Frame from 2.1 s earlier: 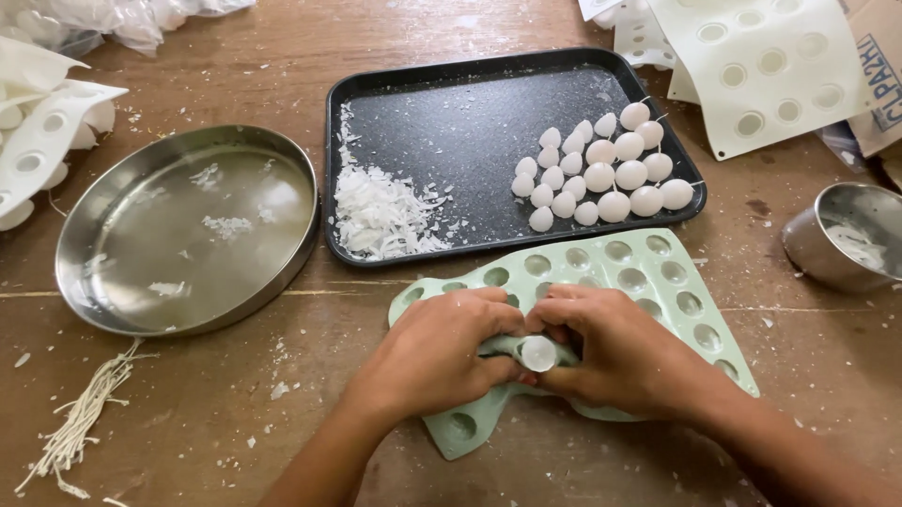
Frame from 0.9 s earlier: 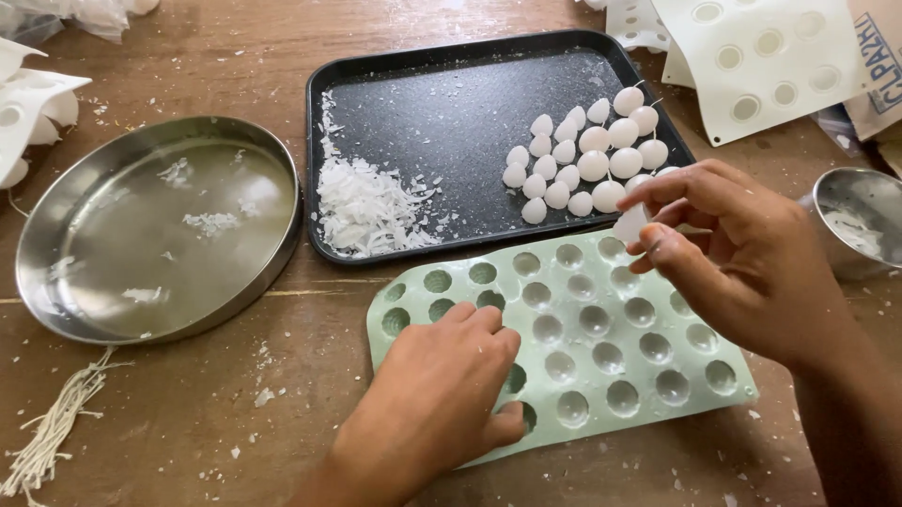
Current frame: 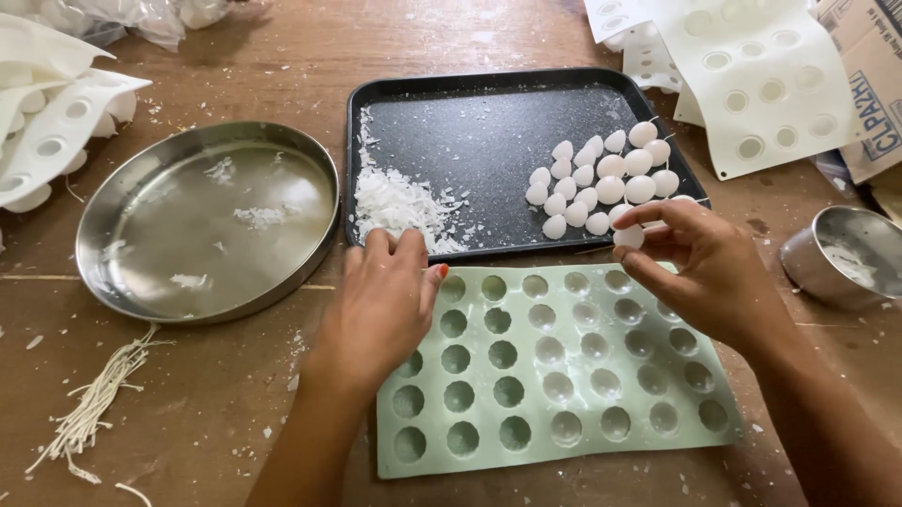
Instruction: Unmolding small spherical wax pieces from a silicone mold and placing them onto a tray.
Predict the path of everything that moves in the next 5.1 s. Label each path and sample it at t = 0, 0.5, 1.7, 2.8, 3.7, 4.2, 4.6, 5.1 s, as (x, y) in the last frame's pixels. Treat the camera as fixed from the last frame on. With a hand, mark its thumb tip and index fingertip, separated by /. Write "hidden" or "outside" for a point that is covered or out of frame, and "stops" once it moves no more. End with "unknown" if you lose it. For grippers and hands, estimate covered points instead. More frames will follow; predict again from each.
small white wax piece: (629, 235) (551, 152) (544, 160) stops
small white wax piece: (536, 286) (536, 286) (536, 286) (536, 286) (635, 483) (626, 397) (620, 328) (567, 127)
left hand: (443, 269)/(416, 257) (443, 266)/(420, 258) (538, 282)/(534, 277) (512, 269)/(512, 273) (537, 300)/(531, 277) (521, 293)/(535, 281) (519, 290)/(532, 273) (534, 297)/(520, 283)
right hand: (623, 259)/(621, 228) (555, 150)/(544, 141) (550, 313)/(541, 271) (542, 311)/(536, 263) (650, 480)/(662, 475) (625, 399)/(598, 382) (637, 342)/(620, 322) (571, 124)/(563, 115)

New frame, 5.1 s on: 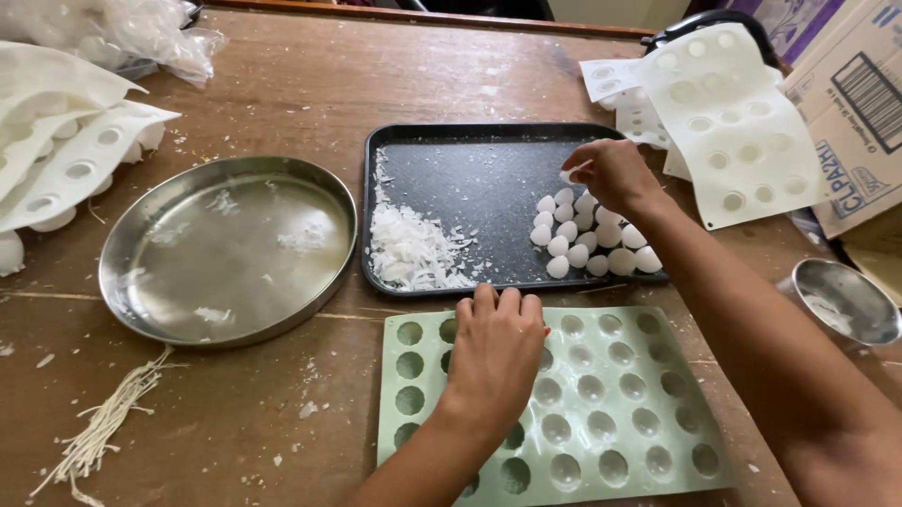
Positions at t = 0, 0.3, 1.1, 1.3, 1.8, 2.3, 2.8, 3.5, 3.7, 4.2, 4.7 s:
green silicone mold: (547, 397) (544, 396) (557, 415) (563, 413) (566, 414) (565, 414) (560, 408) (555, 406) (551, 405) (550, 404) (554, 414)
small white wax piece: hidden hidden hidden hidden (560, 363) (557, 367) (560, 355) (608, 280) (633, 185) (590, 179) (593, 179)
left hand: (538, 334)/(525, 319) (538, 326)/(522, 313) (557, 381)/(557, 339) (560, 368)/(554, 314) (564, 346)/(552, 334) (563, 344)/(555, 349) (549, 339)/(534, 341) (548, 348)/(530, 345) (543, 345)/(527, 326) (542, 347)/(527, 343) (537, 334)/(515, 337)
right hand: (573, 174)/(566, 165) (571, 200)/(562, 178) (557, 393)/(546, 339) (559, 392)/(552, 355) (571, 395)/(545, 320) (573, 395)/(542, 329) (565, 382)/(558, 320) (603, 298)/(600, 267) (625, 201)/(636, 173) (606, 177)/(576, 170) (585, 327)/(575, 306)

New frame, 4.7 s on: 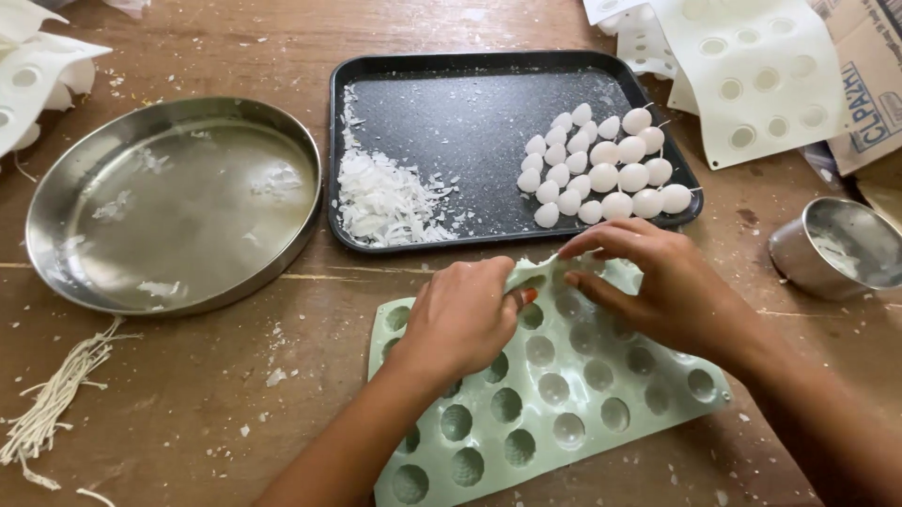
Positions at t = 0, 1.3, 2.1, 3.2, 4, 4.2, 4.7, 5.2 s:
green silicone mold: (544, 373) (529, 368) (528, 375) (528, 372) (526, 373) (520, 373) stops
small white wax piece: hidden (572, 289) (578, 303) (620, 241) (598, 111) stops
small white wax piece: (601, 281) (601, 281) (601, 281) (601, 281) (601, 281) (601, 281) (601, 281) (616, 298)
left hand: (525, 291)/(501, 295) (566, 298)/(551, 280) (554, 298)/(556, 288) (587, 295)/(541, 289) (563, 297)/(537, 287) (557, 285)/(538, 281) (555, 288)/(552, 267) (570, 291)/(577, 290)
right hand: (576, 281)/(566, 259) (575, 302)/(563, 267) (603, 308)/(565, 281) (606, 264)/(609, 223) (609, 111)/(588, 100) (572, 188)/(567, 181) (609, 315)/(598, 296) (616, 316)/(598, 293)

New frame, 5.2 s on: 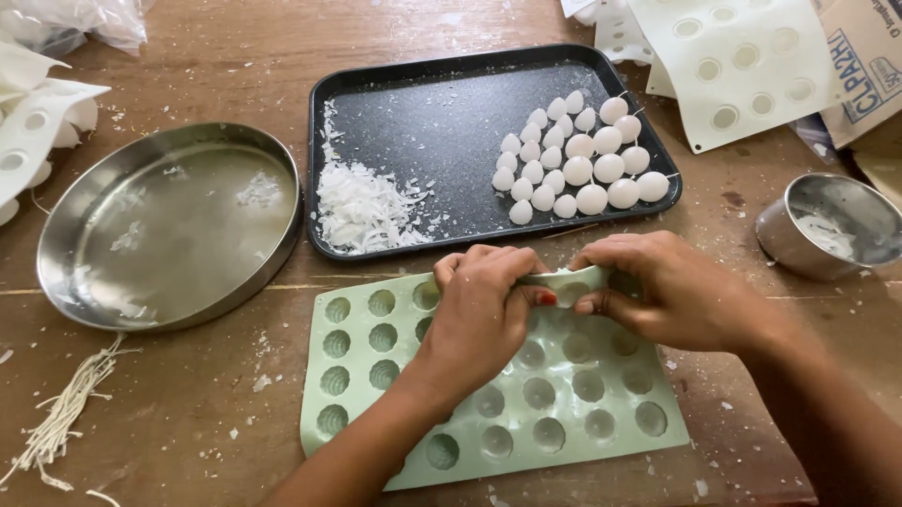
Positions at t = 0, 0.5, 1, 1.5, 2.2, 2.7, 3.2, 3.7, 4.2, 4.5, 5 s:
small white wax piece: (572, 293) (571, 300) (569, 302) (564, 286) (569, 280) (620, 225) (595, 252) (632, 131) (603, 87) (593, 96) (598, 103)
left hand: (533, 288)/(540, 287) (536, 294)/(541, 283) (544, 294)/(544, 291) (536, 283)/(531, 283) (533, 286)/(531, 278) (558, 289)/(540, 269) (549, 293)/(554, 268) (545, 298)/(550, 265) (543, 302)/(547, 269) (539, 302)/(543, 270) (538, 298)/(530, 280)
right hand: (588, 310)/(571, 288) (587, 316)/(575, 310) (584, 322)/(583, 316) (568, 303)/(572, 244) (572, 300)/(575, 272) (623, 246)/(599, 218) (587, 280)/(584, 254) (622, 148)/(616, 129) (602, 90)/(603, 76) (611, 95)/(584, 84) (609, 288)/(591, 268)

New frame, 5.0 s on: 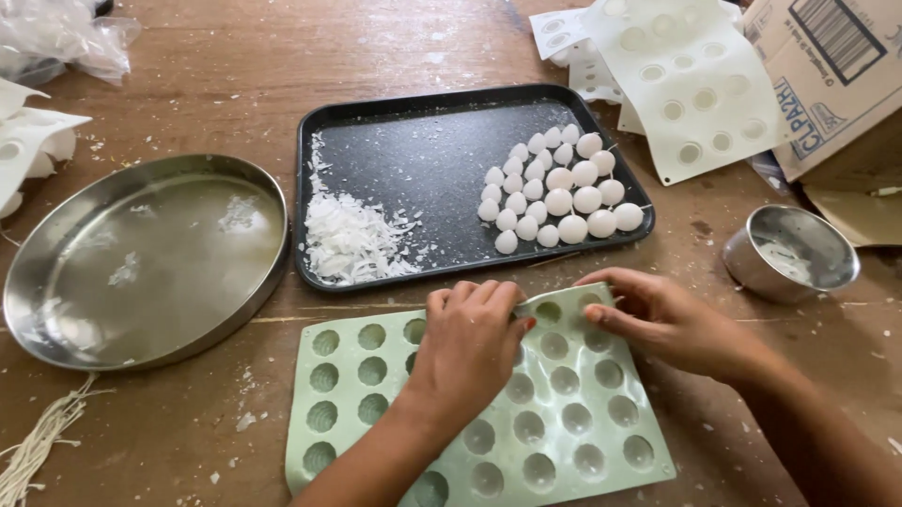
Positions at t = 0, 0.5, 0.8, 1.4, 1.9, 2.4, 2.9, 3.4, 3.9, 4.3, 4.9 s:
left hand: (527, 323)/(518, 306) (572, 336)/(557, 288) (593, 313)/(571, 286) (600, 311)/(581, 283) (578, 297)/(575, 298) (583, 300)/(572, 297) (579, 293)/(571, 294) (563, 289)/(568, 291) (564, 284)/(568, 291) (564, 287)/(569, 290) (569, 278)/(560, 283)
right hand: (593, 312)/(575, 292) (582, 313)/(575, 305) (590, 299)/(572, 297) (608, 279)/(582, 287) (626, 261)/(599, 257) (630, 273)/(621, 268) (591, 322)/(571, 301) (597, 324)/(575, 314) (591, 322)/(564, 301) (593, 323)/(566, 304) (595, 322)/(588, 295)

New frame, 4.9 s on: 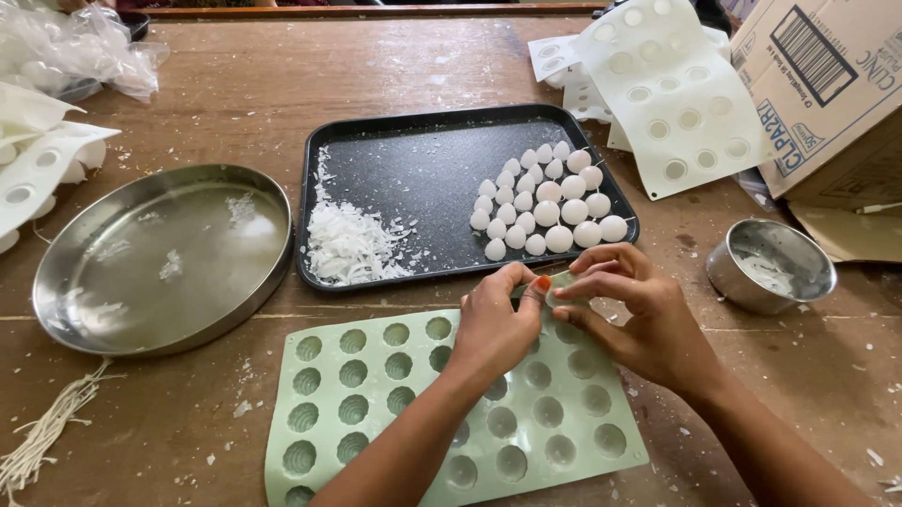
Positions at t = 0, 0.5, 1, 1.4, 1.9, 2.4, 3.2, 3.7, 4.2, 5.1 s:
green silicone mold: (451, 394) (455, 393) (456, 395) (446, 386) (449, 389) (454, 375) (450, 384) (448, 386) (445, 386) (454, 386)
small white wax piece: (558, 292) (598, 221) (490, 161) (487, 168) stops
small white wax piece: (567, 335) (567, 335) (567, 335) (567, 335) (567, 335) hidden hidden (555, 312) (556, 309) (571, 306)
left hand: (543, 281)/(536, 287) (559, 307)/(549, 296) (550, 316)/(547, 300) (540, 302)/(535, 294) (551, 288)/(533, 278) (574, 307)/(540, 282) (549, 298)/(541, 270) (548, 286)/(536, 267) (546, 286)/(535, 272) (575, 310)/(578, 285)
right hand: (564, 321)/(557, 295) (614, 217)/(610, 209) (501, 158)/(478, 158) (528, 205)/(519, 195) (559, 335)/(546, 307) (567, 309)/(546, 300) (551, 324)/(543, 320) (558, 329)/(557, 337) (559, 327)/(558, 333) (568, 316)/(557, 325)

